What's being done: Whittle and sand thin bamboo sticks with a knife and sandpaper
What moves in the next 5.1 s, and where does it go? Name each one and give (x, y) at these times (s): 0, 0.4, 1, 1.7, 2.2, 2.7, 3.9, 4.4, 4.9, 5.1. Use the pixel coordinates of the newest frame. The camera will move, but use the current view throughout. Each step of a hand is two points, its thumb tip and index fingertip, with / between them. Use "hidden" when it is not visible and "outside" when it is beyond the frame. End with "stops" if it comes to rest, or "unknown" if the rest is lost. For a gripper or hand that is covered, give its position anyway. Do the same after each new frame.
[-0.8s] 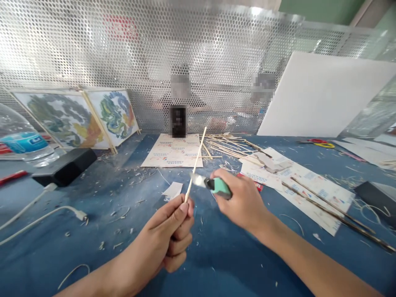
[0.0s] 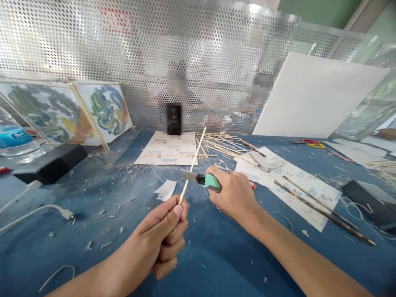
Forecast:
thin pale bamboo stick: (192, 169) (207, 177) (214, 175) (189, 165) (196, 156) (189, 153) (194, 170) (208, 174) (199, 157) (201, 160)
green utility knife: (209, 181) (234, 157) (249, 171) (211, 190) (214, 191) (204, 200) (218, 186) (219, 184) (197, 202) (195, 208)
left hand: (185, 201)/(183, 220) (192, 216)/(191, 238) (178, 196)/(178, 210) (192, 204)/(193, 225) (192, 203)/(188, 225) (184, 200)/(182, 220) (189, 215)/(178, 239) (194, 218)/(191, 245) (180, 200)/(166, 226) (182, 203)/(168, 230)
right hand: (213, 185)/(206, 178) (230, 161)/(229, 161) (253, 145)/(226, 160) (193, 193)/(197, 189) (196, 195)/(196, 178) (206, 202)/(201, 197) (202, 190)/(200, 177) (197, 187)/(200, 188) (201, 208)/(197, 200) (200, 214)/(194, 205)

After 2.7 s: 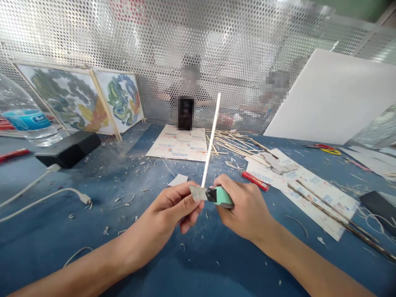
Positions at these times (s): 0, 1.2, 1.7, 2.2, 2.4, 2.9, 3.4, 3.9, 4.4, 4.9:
thin pale bamboo stick: (210, 147) (216, 164) (228, 170) (219, 152) (220, 155) (216, 157) (220, 169) (229, 166) (217, 144) (227, 142)
green utility knife: (220, 196) (237, 183) (239, 180) (211, 198) (210, 203) (211, 197) (240, 178) (244, 174) (218, 200) (223, 202)
left hand: (204, 194)/(201, 214) (211, 209)/(199, 232) (213, 213)/(207, 239) (197, 194)/(185, 219) (200, 197)/(187, 222) (196, 197)/(187, 231) (201, 205)/(191, 230) (210, 206)/(210, 233) (200, 200)/(196, 224) (200, 200)/(190, 233)
right hand: (220, 198)/(217, 193) (220, 186)/(218, 172) (217, 182)/(219, 184) (215, 204)/(211, 195) (214, 209)/(209, 200) (217, 201)/(214, 193) (226, 179)/(226, 157) (222, 175)/(224, 175) (211, 209)/(214, 196) (211, 213)/(213, 173)

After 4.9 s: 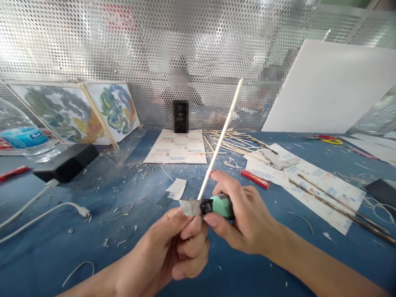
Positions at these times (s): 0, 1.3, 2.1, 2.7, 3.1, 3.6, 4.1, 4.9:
thin pale bamboo stick: (218, 144) (221, 157) (215, 159) (211, 160) (209, 159) (221, 170) (227, 176) (212, 163)
green utility knife: (218, 206) (221, 210) (214, 210) (213, 207) (210, 202) (250, 163) (246, 170) (216, 199)
left hand: (195, 206)/(186, 241) (198, 218)/(198, 249) (196, 242)/(202, 251) (192, 222)/(185, 253) (189, 211)/(184, 243) (201, 213)/(194, 246) (207, 205)/(211, 228) (198, 201)/(190, 224)
right hand: (207, 219)/(207, 176) (210, 225)/(208, 180) (202, 219)/(213, 215) (201, 214)/(212, 209) (198, 208)/(211, 205) (234, 154)/(240, 167) (224, 168)/(229, 175) (203, 203)/(218, 199)

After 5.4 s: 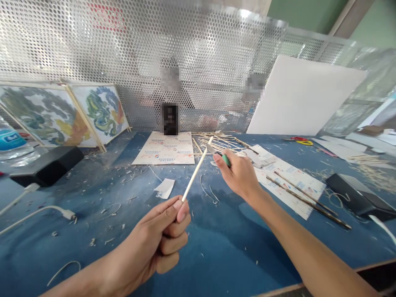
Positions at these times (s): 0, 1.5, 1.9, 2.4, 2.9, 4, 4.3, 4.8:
thin pale bamboo stick: (196, 171) (173, 222) (177, 225) (173, 222) (175, 223) (171, 222) (175, 221) (177, 226)
green utility knife: (225, 159) (196, 198) (218, 166) (196, 199) (206, 179) (201, 191) (196, 198) (219, 165)
left hand: (187, 199)/(179, 223) (182, 205)/(178, 229) (185, 207)/(175, 233) (180, 198)/(172, 227) (182, 203)/(173, 230) (184, 196)/(184, 217) (182, 204)/(182, 224) (184, 206)/(182, 227)
right hand: (211, 160)/(222, 169) (186, 207)/(196, 200) (209, 166)/(220, 176) (186, 207)/(197, 200) (196, 179)/(210, 184) (190, 194)/(203, 196) (185, 202)/(198, 199) (206, 165)/(218, 174)

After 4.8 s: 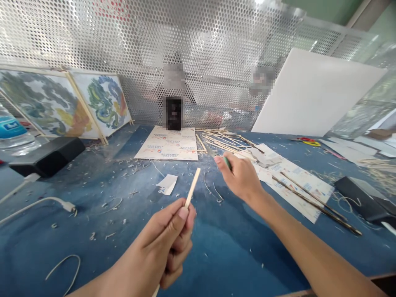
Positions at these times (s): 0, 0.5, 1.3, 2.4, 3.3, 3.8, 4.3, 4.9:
thin pale bamboo stick: (181, 224) (174, 222) (175, 223) (178, 229) (109, 200) (158, 215) (169, 208) (177, 218)
green utility knife: (227, 163) (205, 196) (222, 165) (223, 164) (232, 176) stops
small folded sandpaper piece: (167, 184) (167, 184) (167, 184) (167, 184) (175, 172) (197, 166) (193, 197) (207, 176)
left hand: (188, 204)/(186, 226) (190, 199)/(189, 220) (192, 196)/(190, 216) (194, 201)/(192, 220) (147, 151)/(146, 152) (180, 161)/(177, 178) (186, 184)/(185, 198) (195, 197)/(200, 200)
right hand: (211, 162)/(224, 172) (190, 201)/(205, 199) (210, 162)/(222, 172) (214, 160)/(223, 168) (173, 167)/(169, 170) (199, 170)/(189, 163) (189, 184)/(191, 183) (202, 172)/(208, 191)

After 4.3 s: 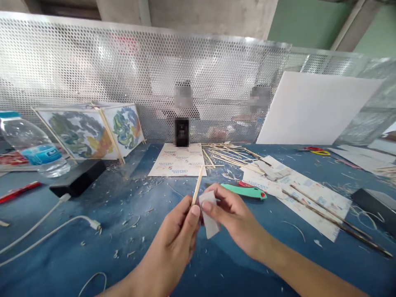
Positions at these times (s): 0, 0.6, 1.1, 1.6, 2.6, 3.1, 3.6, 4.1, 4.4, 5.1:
thin pale bamboo stick: (189, 224) (194, 234) (193, 235) (195, 236) (194, 239) (196, 239) (195, 238) (188, 229) (191, 227) (183, 219)
small folded sandpaper piece: (209, 214) (218, 193) (215, 195) (214, 199) (215, 193) (222, 186) (219, 191) (214, 190) (210, 200) (208, 200)
left hand: (203, 202)/(201, 215) (210, 213)/(214, 216) (209, 215)/(215, 222) (210, 214)/(214, 225) (210, 214)/(215, 219) (209, 216)/(216, 223) (208, 215)/(213, 226) (198, 204)/(202, 214) (200, 207)/(197, 226) (207, 210)/(203, 209)
right hand: (205, 202)/(205, 200) (214, 190)/(221, 207) (208, 197)/(219, 215) (208, 195)/(219, 214) (210, 190)/(222, 210) (218, 182)/(228, 200) (213, 189)/(222, 210) (220, 189)/(205, 186) (203, 209)/(202, 193) (211, 192)/(215, 180)

